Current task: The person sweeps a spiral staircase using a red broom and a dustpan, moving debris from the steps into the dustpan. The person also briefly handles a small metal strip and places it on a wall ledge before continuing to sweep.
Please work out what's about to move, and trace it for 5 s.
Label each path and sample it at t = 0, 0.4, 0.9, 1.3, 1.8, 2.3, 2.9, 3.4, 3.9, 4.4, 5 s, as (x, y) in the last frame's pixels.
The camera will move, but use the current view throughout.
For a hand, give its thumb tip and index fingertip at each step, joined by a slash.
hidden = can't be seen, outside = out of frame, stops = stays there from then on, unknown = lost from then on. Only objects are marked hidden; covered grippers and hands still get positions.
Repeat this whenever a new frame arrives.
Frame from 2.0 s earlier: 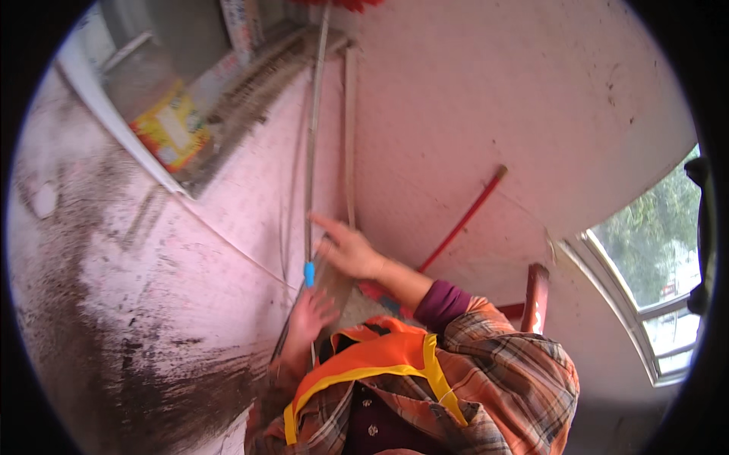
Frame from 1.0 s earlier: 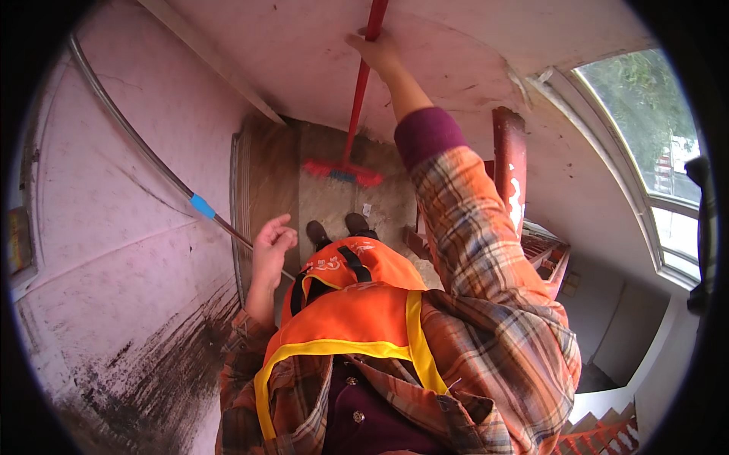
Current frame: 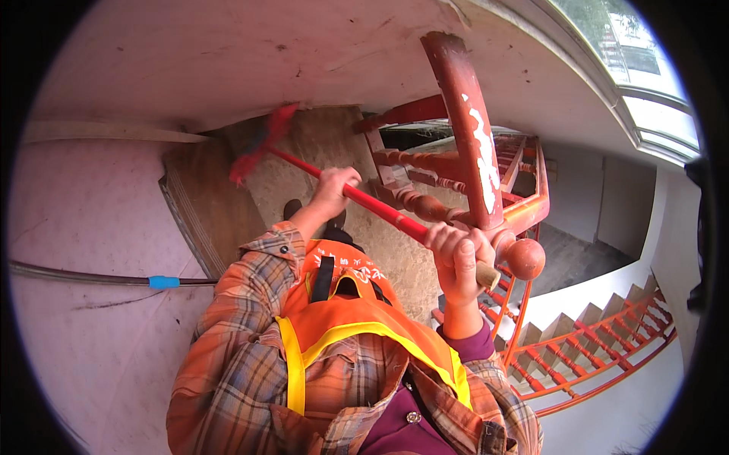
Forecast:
red broom: (330, 180) (388, 187) (379, 222) (386, 215) (428, 284) (446, 310) (432, 328) (436, 334) (490, 396) (475, 396) (546, 380)
left hand: (357, 185)/(357, 186) (406, 200)/(406, 199) (381, 234)/(384, 233) (389, 228)/(388, 226) (443, 311)/(444, 307) (434, 283)/(440, 281) (421, 286)/(424, 285) (423, 290)/(425, 288) (486, 354)/(496, 357) (475, 374)/(489, 378) (549, 345)/(558, 347)
right hand: (455, 248)/(450, 264) (516, 304)/(509, 323) (501, 292)/(490, 311) (456, 314)/(451, 325) outside/(520, 450) (519, 411)/(510, 417) (503, 421)/(494, 425) (500, 422)/(493, 419) outside outside outside

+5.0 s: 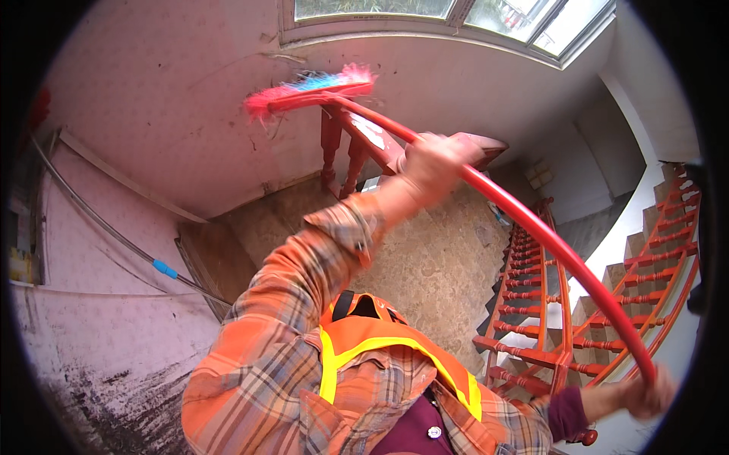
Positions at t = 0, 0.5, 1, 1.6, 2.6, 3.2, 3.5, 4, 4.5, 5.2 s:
red broom: (439, 154) (387, 190) (436, 159) (562, 148) (518, 130) (436, 249) (412, 249) (416, 281) (402, 273) (390, 277)
left hand: (464, 165)/(472, 157) (408, 196)/(415, 182) (437, 163)/(445, 154) (548, 155)/(551, 152) (483, 130)/(490, 123) (437, 257)/(443, 248) (423, 253)/(427, 247) (467, 330)/(475, 322) (420, 274)/(429, 265) (397, 275)/(399, 273)

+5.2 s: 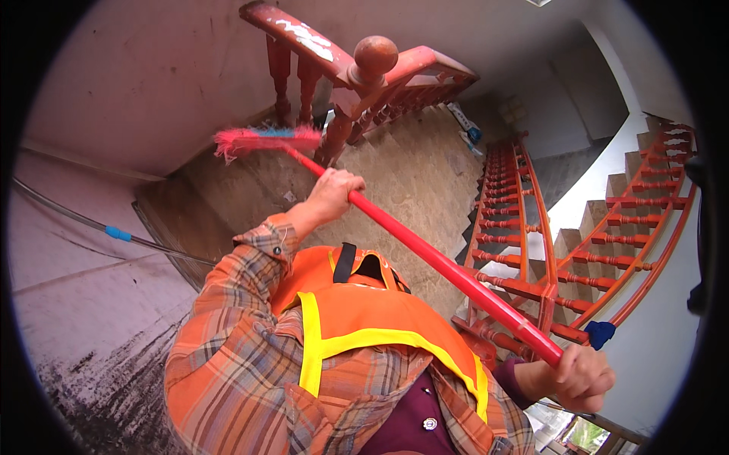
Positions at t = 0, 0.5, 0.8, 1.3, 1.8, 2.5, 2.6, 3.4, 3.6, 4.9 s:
red broom: (339, 188) (340, 199) (298, 183) (329, 214) (283, 195) (335, 252) (328, 242) (448, 252) (436, 206) (448, 156)
left hand: (356, 195)/(358, 191) (354, 205)/(353, 204) (311, 186)/(309, 183) (365, 241)/(364, 240) (314, 205)/(315, 203) (372, 253)/(372, 250) (354, 241)/(354, 238) (452, 270)/(459, 267) (433, 220)/(437, 218) (441, 188)/(444, 178)
right hand: (596, 407)/(583, 393) (468, 276)/(468, 287) (391, 266)/(404, 269) (390, 277)/(403, 282) (354, 255)/(360, 253) (425, 320)/(444, 314) (412, 308)/(424, 303) (538, 308)/(534, 317) (499, 251)/(499, 259) (480, 168)/(486, 175)

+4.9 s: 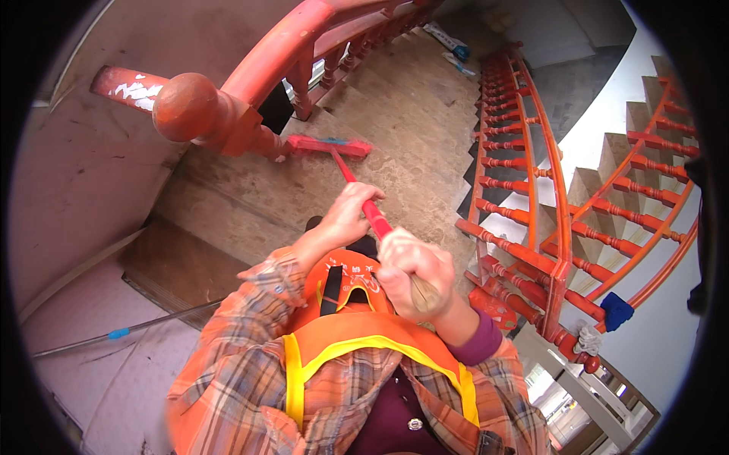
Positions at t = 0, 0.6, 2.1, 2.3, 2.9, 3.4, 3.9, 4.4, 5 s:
red broom: (360, 195) (350, 222) (276, 212) (292, 188) (299, 203) (337, 227) (373, 192) (344, 273) (360, 251)
left hand: (378, 214)/(380, 199) (311, 378)/(312, 388) outside (229, 415)/(237, 399) (319, 444)/(324, 451) outside (353, 376)/(358, 366) outside unknown
right hand: (377, 268)/(394, 274) (307, 220)/(318, 216) (244, 223)/(259, 222) (261, 185)/(275, 189) (267, 193)/(282, 197) (282, 233)/(300, 231) (325, 184)/(340, 185) (312, 268)/(323, 258) (336, 243)/(364, 240)

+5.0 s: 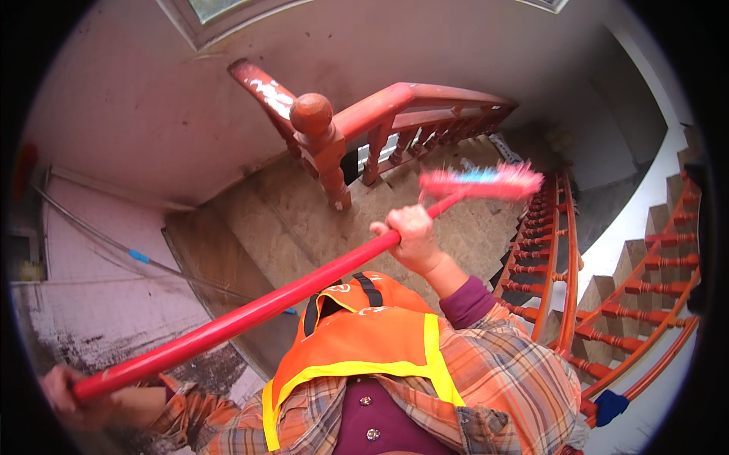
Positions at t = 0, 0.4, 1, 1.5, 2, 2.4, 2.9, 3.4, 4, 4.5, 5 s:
red broom: (387, 239) (396, 45) (517, 87) (338, 194) (198, 261) (138, 331) (174, 320) (191, 336) (173, 328) (173, 308) (136, 271)
long metal duster pole with blue joint: (139, 256) (139, 256) (139, 256) (139, 256) (139, 256) (139, 256) (144, 263) (104, 183) (113, 175) (118, 172) (108, 178)
right hand: (374, 228)/(392, 231) outside (474, 54)/(489, 76) (316, 179)/(328, 188) (198, 262)/(200, 263) (172, 265)/(166, 257) (143, 266)/(139, 258) (93, 179)/(94, 170) (105, 175)/(101, 168) (107, 175)/(102, 167) (120, 192)/(117, 189)

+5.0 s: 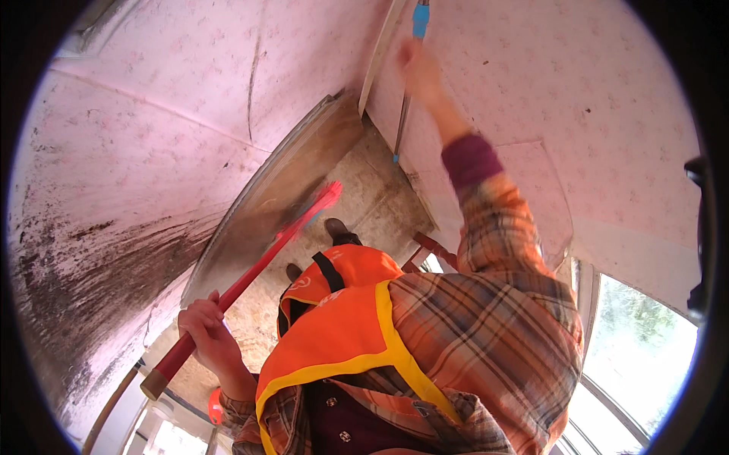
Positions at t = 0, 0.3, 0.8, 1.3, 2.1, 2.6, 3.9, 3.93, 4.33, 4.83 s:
red broom: (262, 264) (300, 239) (338, 189) (356, 91) (360, 110) (365, 156) (290, 334) (292, 331) (261, 360) (268, 363)
left hand: (188, 313)/(204, 322) (247, 276)/(255, 292) (271, 197)/(279, 211) (325, 24)/(324, 40) (319, 26)/(316, 47) (317, 135)/(312, 149) (277, 402)/(272, 403) (278, 393)/(275, 396) (249, 432)/(256, 433) (261, 428)/(263, 429)
right hand: (392, 66)/(397, 54) (308, 238)/(297, 218) (328, 187)/(332, 173) (338, 101)/(345, 95) (339, 124)/(345, 118) (337, 172)/(341, 163) (295, 319)/(298, 316) (297, 314)/(302, 311) (271, 372)/(270, 368) (275, 358)/(278, 356)

